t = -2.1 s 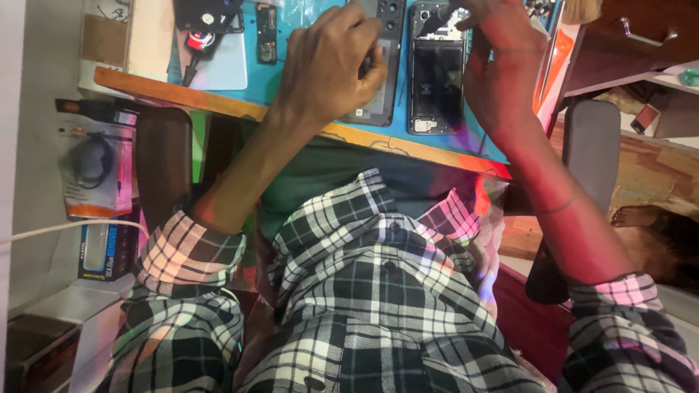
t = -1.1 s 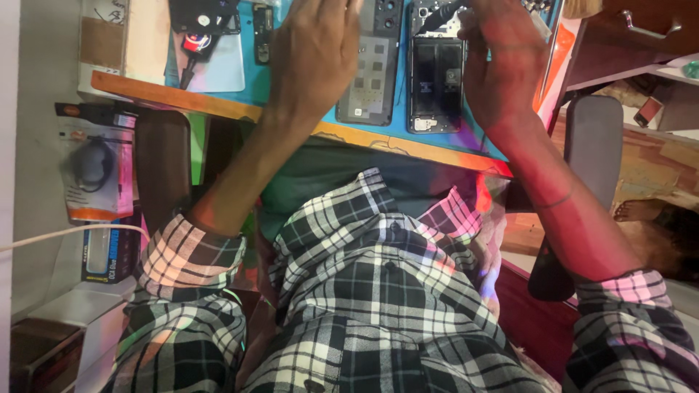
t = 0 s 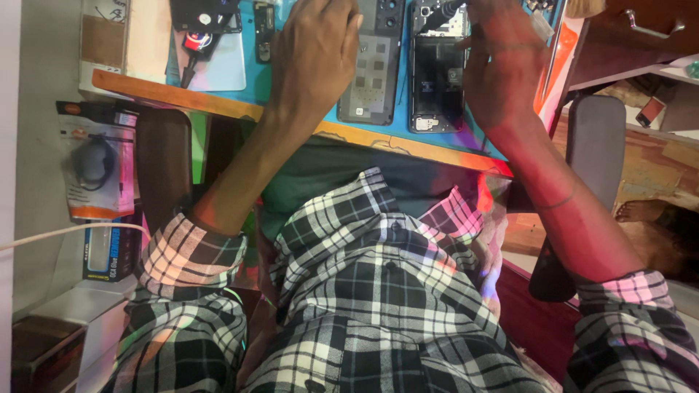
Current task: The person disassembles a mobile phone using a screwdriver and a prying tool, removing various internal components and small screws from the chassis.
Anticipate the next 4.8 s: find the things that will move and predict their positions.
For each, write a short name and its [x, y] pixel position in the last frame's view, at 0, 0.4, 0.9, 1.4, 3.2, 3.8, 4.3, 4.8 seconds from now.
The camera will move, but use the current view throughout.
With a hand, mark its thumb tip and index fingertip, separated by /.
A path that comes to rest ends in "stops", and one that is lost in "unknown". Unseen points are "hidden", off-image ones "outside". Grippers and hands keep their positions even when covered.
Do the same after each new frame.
grey and black precision screwdriver: [447, 11] [446, 9] [448, 11] [447, 10] hidden outside outside outside
left hand: [360, 17]/[348, 19] [361, 19]/[350, 19] [363, 19]/[351, 19] [367, 23]/[356, 21] [383, 43]/[366, 31] stops

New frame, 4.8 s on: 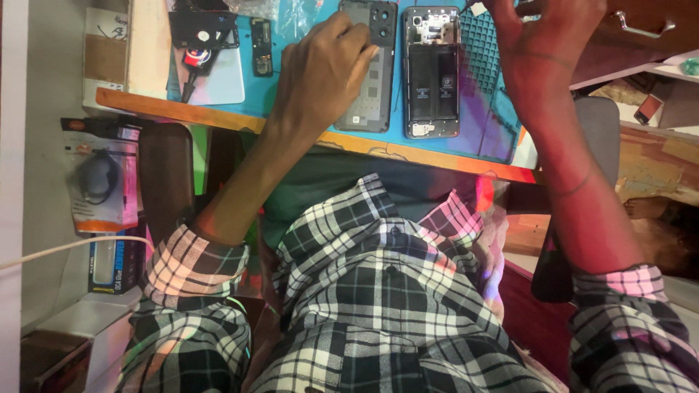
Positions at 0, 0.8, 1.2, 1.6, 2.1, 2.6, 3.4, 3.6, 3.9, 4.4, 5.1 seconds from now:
grey and black precision screwdriver: [479, 1] outside outside outside outside outside outside outside outside outside outside
right hand: [499, 3]/outside [517, 10]/[507, 3] outside outside [520, 3]/outside outside outside outside outside outside outside

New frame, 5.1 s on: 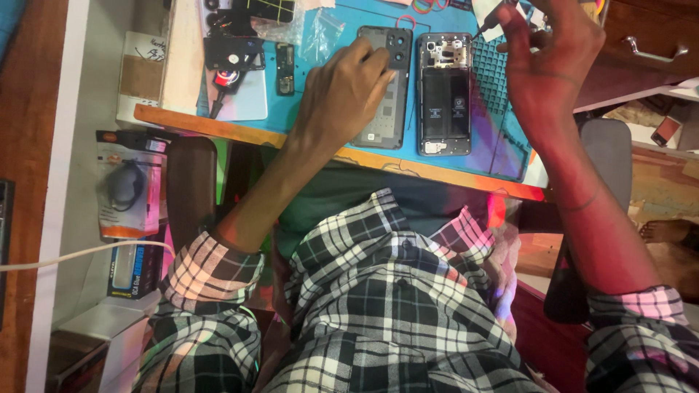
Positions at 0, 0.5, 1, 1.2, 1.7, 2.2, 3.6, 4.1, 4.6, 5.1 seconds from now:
grey and black precision screwdriver: [500, 12] [501, 11] [508, 4] outside outside outside outside outside stops
right hand: [514, 10]/outside [521, 14]/outside [526, 6]/outside [506, 8]/outside [530, 17]/outside [501, 9]/outside [511, 4]/outside [521, 10]/outside [530, 4]/outside [518, 8]/outside

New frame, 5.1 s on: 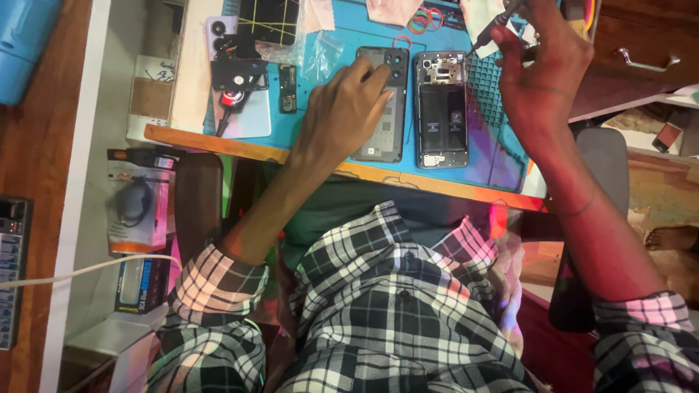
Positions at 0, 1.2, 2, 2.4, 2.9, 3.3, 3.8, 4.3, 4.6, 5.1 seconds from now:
grey and black precision screwdriver: [503, 17] [462, 54] [513, 17] [511, 17] [502, 20] stops
left hand: [391, 96]/[386, 71] [408, 93]/[398, 90] stops
right hand: [509, 26]/outside [453, 69]/[506, 12] [504, 31]/outside [505, 32]/outside [517, 41]/[515, 2] [524, 24]/outside [531, 36]/[529, 5] [512, 30]/[523, 9] [508, 29]/[524, 3] [501, 32]/outside

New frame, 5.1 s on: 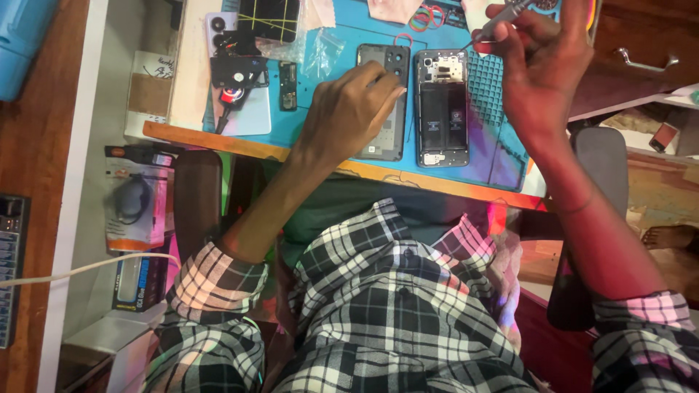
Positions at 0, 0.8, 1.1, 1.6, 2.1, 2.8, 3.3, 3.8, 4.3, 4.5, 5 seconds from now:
grey and black precision screwdriver: [503, 16] [509, 19] [498, 20] [485, 18] [482, 16] [476, 22] [477, 20] stops
left hand: [404, 93]/[392, 86] [387, 80]/[380, 76] [382, 84]/[372, 81] [379, 93]/[374, 88] [383, 88]/[374, 80] [384, 87]/[375, 76] [376, 85]/[379, 58] [388, 88]/[380, 75] [391, 90]/[383, 77] [392, 89]/[383, 78] [391, 88]/[386, 73]
right hand: [499, 30]/outside [506, 29]/outside [494, 28]/outside [469, 35]/[494, 14] [497, 24]/outside [487, 31]/outside [500, 34]/outside [490, 31]/outside [500, 40]/outside [485, 34]/outside [500, 45]/outside

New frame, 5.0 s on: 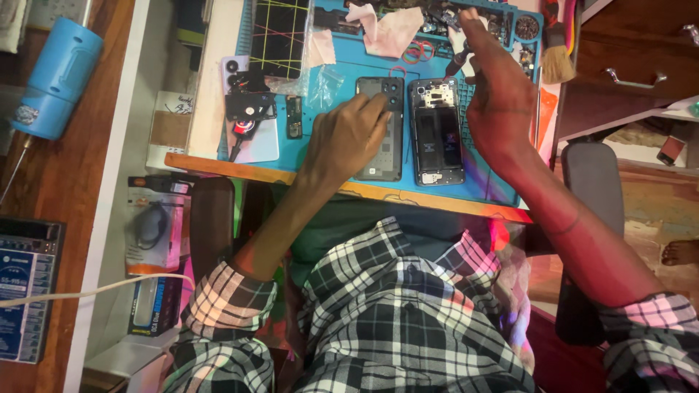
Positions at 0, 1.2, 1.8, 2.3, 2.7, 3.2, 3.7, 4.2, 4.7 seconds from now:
grey and black precision screwdriver: [463, 55] [477, 49] [471, 53] [459, 53] [454, 56] [446, 59] stops
left hand: [387, 117]/[382, 103] [389, 116]/[382, 104] [394, 116]/[386, 111] [385, 112]/[371, 111] [384, 114]/[369, 113] [384, 113]/[370, 111] [388, 116]/[377, 108] stops
right hand: [481, 75]/[470, 21] [464, 61]/[501, 9] [454, 66]/[504, 19] [449, 69]/[476, 22] [440, 66]/[458, 22] [455, 66]/[441, 19] [471, 67]/[453, 18] [462, 68]/[453, 17] [459, 67]/[454, 20]

